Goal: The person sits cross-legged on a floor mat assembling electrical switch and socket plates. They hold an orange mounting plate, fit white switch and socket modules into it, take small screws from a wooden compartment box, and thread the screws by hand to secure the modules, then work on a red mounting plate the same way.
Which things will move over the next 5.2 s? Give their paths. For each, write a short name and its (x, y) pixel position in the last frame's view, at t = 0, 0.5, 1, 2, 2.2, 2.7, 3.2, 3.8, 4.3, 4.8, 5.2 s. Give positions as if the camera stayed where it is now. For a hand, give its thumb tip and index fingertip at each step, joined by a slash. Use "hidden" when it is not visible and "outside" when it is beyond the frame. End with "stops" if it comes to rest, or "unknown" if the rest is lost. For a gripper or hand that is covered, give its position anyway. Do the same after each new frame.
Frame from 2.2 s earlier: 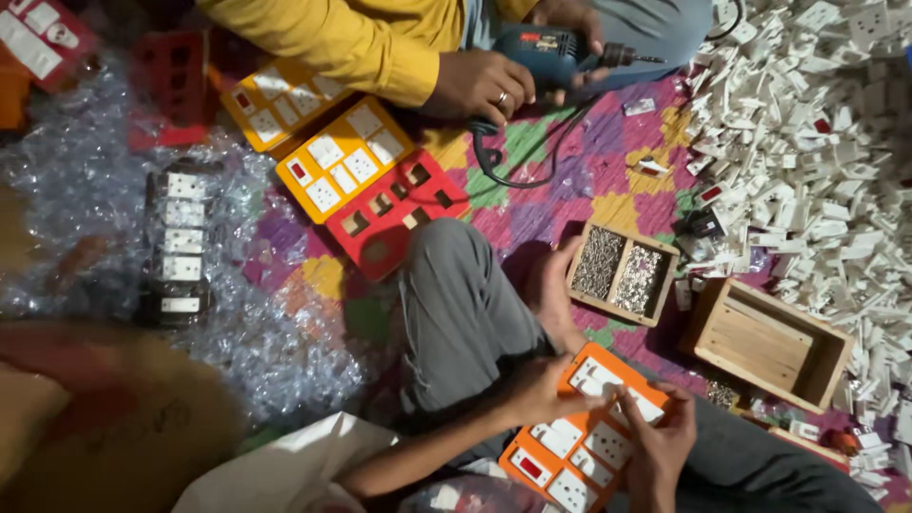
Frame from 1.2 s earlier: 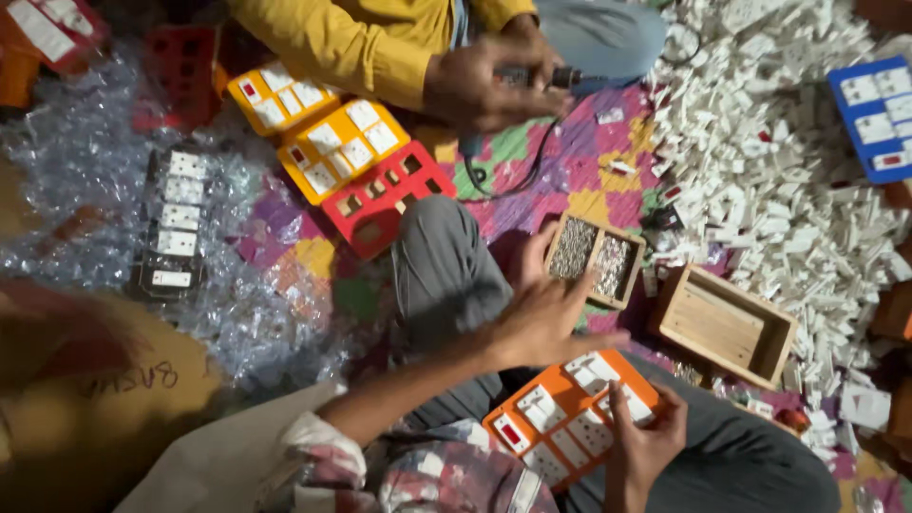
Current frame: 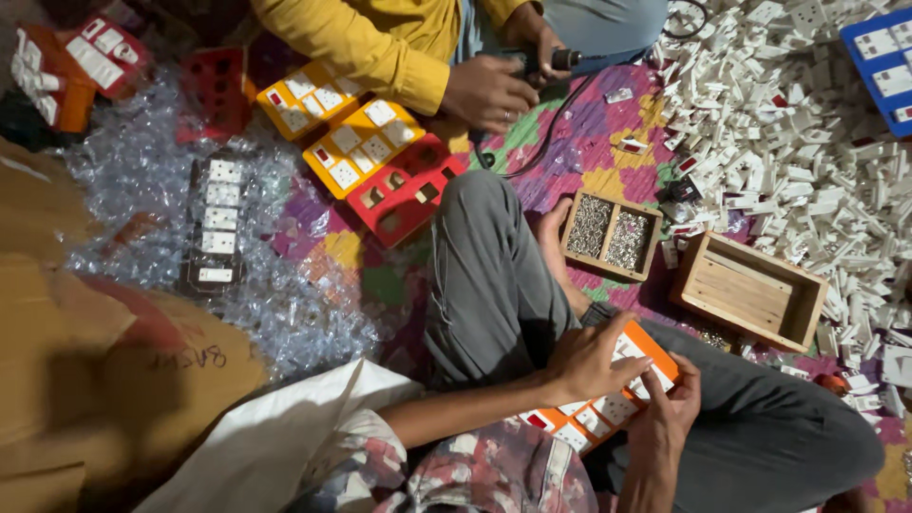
orange mounting plate with white switches and sockets: (601, 392) (586, 377) (604, 374) (593, 387) (586, 378) (581, 373) (592, 373) (593, 384) (591, 379) (593, 371) (605, 355)
left hand: (649, 363)/(635, 310) (615, 341)/(600, 300) (618, 265)/(608, 255) (608, 361)/(612, 347) (602, 343)/(611, 323) (604, 333)/(608, 321) (615, 333)/(614, 313) (639, 343)/(629, 329) (622, 333)/(618, 324) (577, 329)/(576, 334) (590, 347)/(594, 331)
right hand: (646, 368)/(670, 355) (630, 341)/(648, 329) (643, 341)/(664, 333) (626, 372)/(630, 355) (636, 363)/(633, 338) (622, 352)/(625, 334) (627, 357)/(638, 346) (646, 353)/(652, 349) (672, 323)/(645, 330) (642, 365)/(641, 363) (616, 366)/(673, 349)

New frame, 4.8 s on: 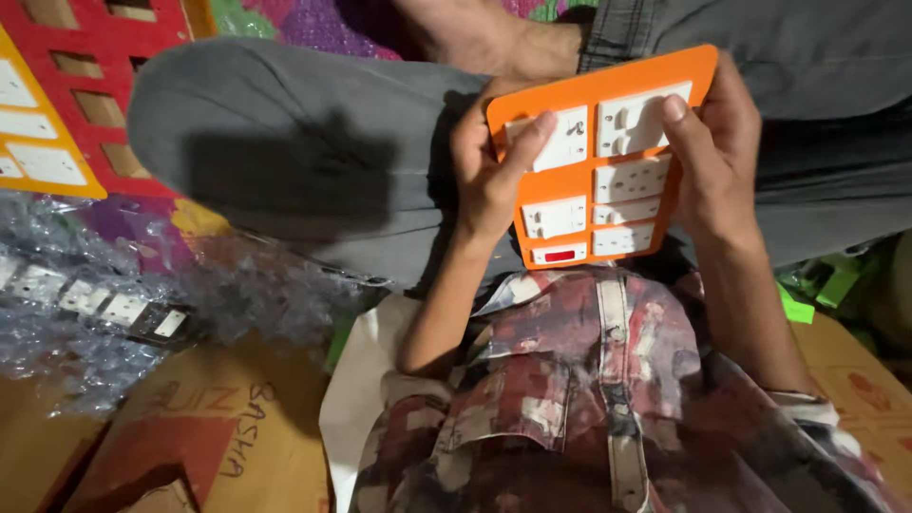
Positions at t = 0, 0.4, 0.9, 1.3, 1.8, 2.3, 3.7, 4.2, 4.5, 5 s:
orange mounting plate with white switches and sockets: (596, 168) (605, 184) (601, 183) (582, 164) (583, 159) (580, 160) stops
left hand: (542, 122)/(544, 118) (576, 185)/(570, 142) (574, 140)/(565, 117) (548, 112)/(547, 91) (549, 100)/(545, 75) (551, 96)/(547, 80) (576, 108)/(559, 82) (576, 107)/(555, 77) (572, 105)/(553, 75) (562, 115)/(550, 79)
right hand: (671, 103)/(667, 79) (629, 190)/(727, 84) (605, 146)/(631, 133) (586, 121)/(598, 99) (583, 117)/(568, 83) (588, 139)/(582, 125) unknown

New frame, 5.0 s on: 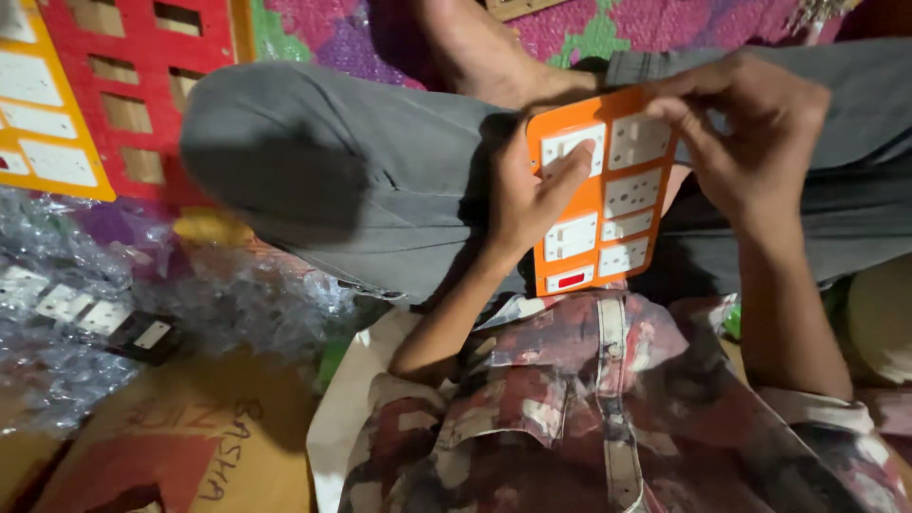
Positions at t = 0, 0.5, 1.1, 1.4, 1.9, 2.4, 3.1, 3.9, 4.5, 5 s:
orange mounting plate with white switches and sockets: (600, 197) (591, 192) (595, 188) (594, 192) (594, 195) (590, 196) (578, 193) (596, 164) (480, 196) (489, 182)
left hand: (587, 149)/(576, 116) (570, 150)/(560, 122) (578, 149)/(568, 120) (582, 150)/(572, 123) (581, 154)/(569, 125) (575, 157)/(561, 128) (555, 147)/(544, 122) (615, 175)/(579, 77) (430, 179)/(494, 98) (420, 175)/(503, 100)
right hand: (656, 98)/(663, 91) (625, 158)/(620, 141) (617, 154)/(614, 136) (610, 153)/(613, 137) (600, 150)/(628, 95) (593, 149)/(622, 103) (578, 136)/(605, 89) (632, 182)/(633, 165) (578, 81)/(568, 58) unknown

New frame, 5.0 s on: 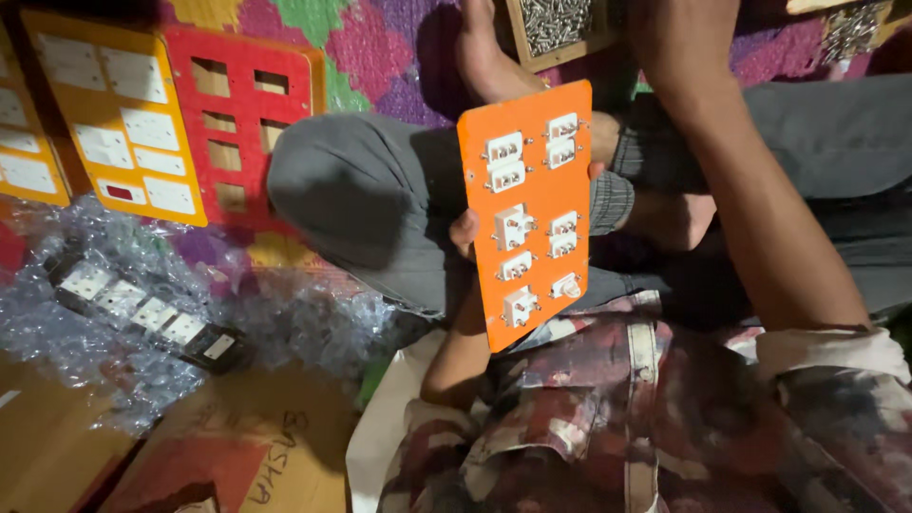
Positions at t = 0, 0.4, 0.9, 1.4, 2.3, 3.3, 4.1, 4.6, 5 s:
left hand: (468, 206)/(545, 141) (464, 208)/(545, 139) (478, 197)/(540, 153) (486, 201)/(550, 146) (485, 207)/(546, 159) stops

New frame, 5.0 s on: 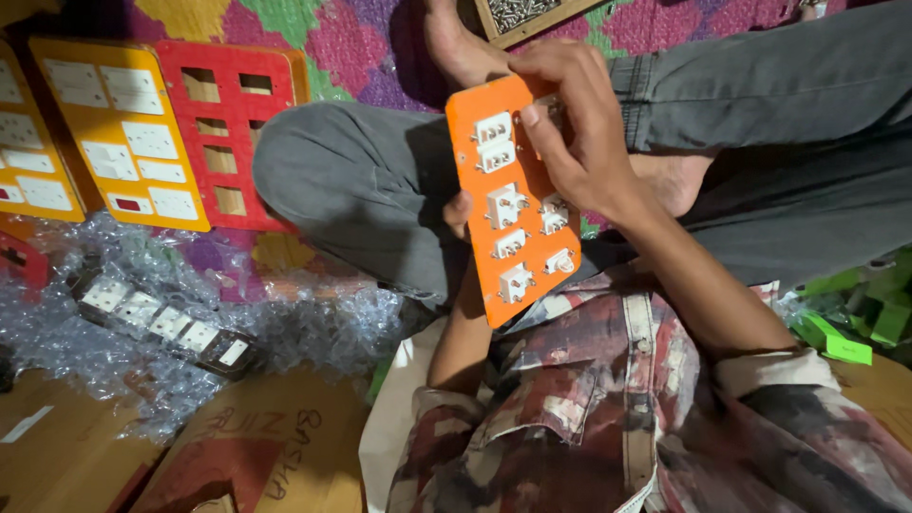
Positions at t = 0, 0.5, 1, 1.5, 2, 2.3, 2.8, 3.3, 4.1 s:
orange mounting plate with white switches and sockets: (516, 195) (517, 199) (516, 200) (518, 199) (517, 199) (511, 187) (514, 191) (509, 189) (498, 181)
left hand: (466, 190)/(528, 140) (466, 196)/(528, 147) (461, 195)/(522, 145) (460, 193)/(514, 139) (448, 196)/(509, 136) (452, 187)/(516, 120) (455, 188)/(520, 117) (439, 207)/(498, 132) (435, 194)/(502, 122)
right hand: (528, 106)/(528, 65) (544, 99)/(540, 72) (549, 87)/(550, 57) (545, 84)/(554, 56) (555, 76)/(558, 53) (634, 23)/(638, 12) unknown

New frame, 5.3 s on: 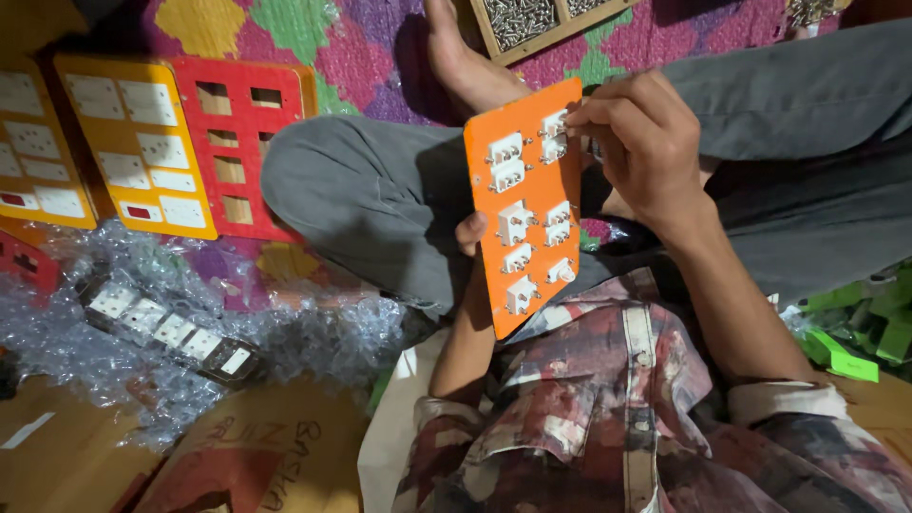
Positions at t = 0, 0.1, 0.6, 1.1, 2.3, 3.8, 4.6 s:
orange mounting plate with white switches and sockets: (529, 204) (529, 204) (529, 203) (527, 201) (524, 208) (510, 202) (509, 205)
left hand: (477, 220)/(534, 167) (475, 220)/(528, 164) (476, 222)/(533, 166) (474, 221)/(529, 174) (460, 217)/(521, 184) (436, 215)/(495, 173) (442, 210)/(502, 169)
right hand: (581, 119)/(583, 114) (584, 119)/(585, 112) (586, 120)/(582, 111) (577, 130)/(578, 118) (551, 154)/(593, 132) (565, 144)/(579, 124) (568, 144)/(568, 124)

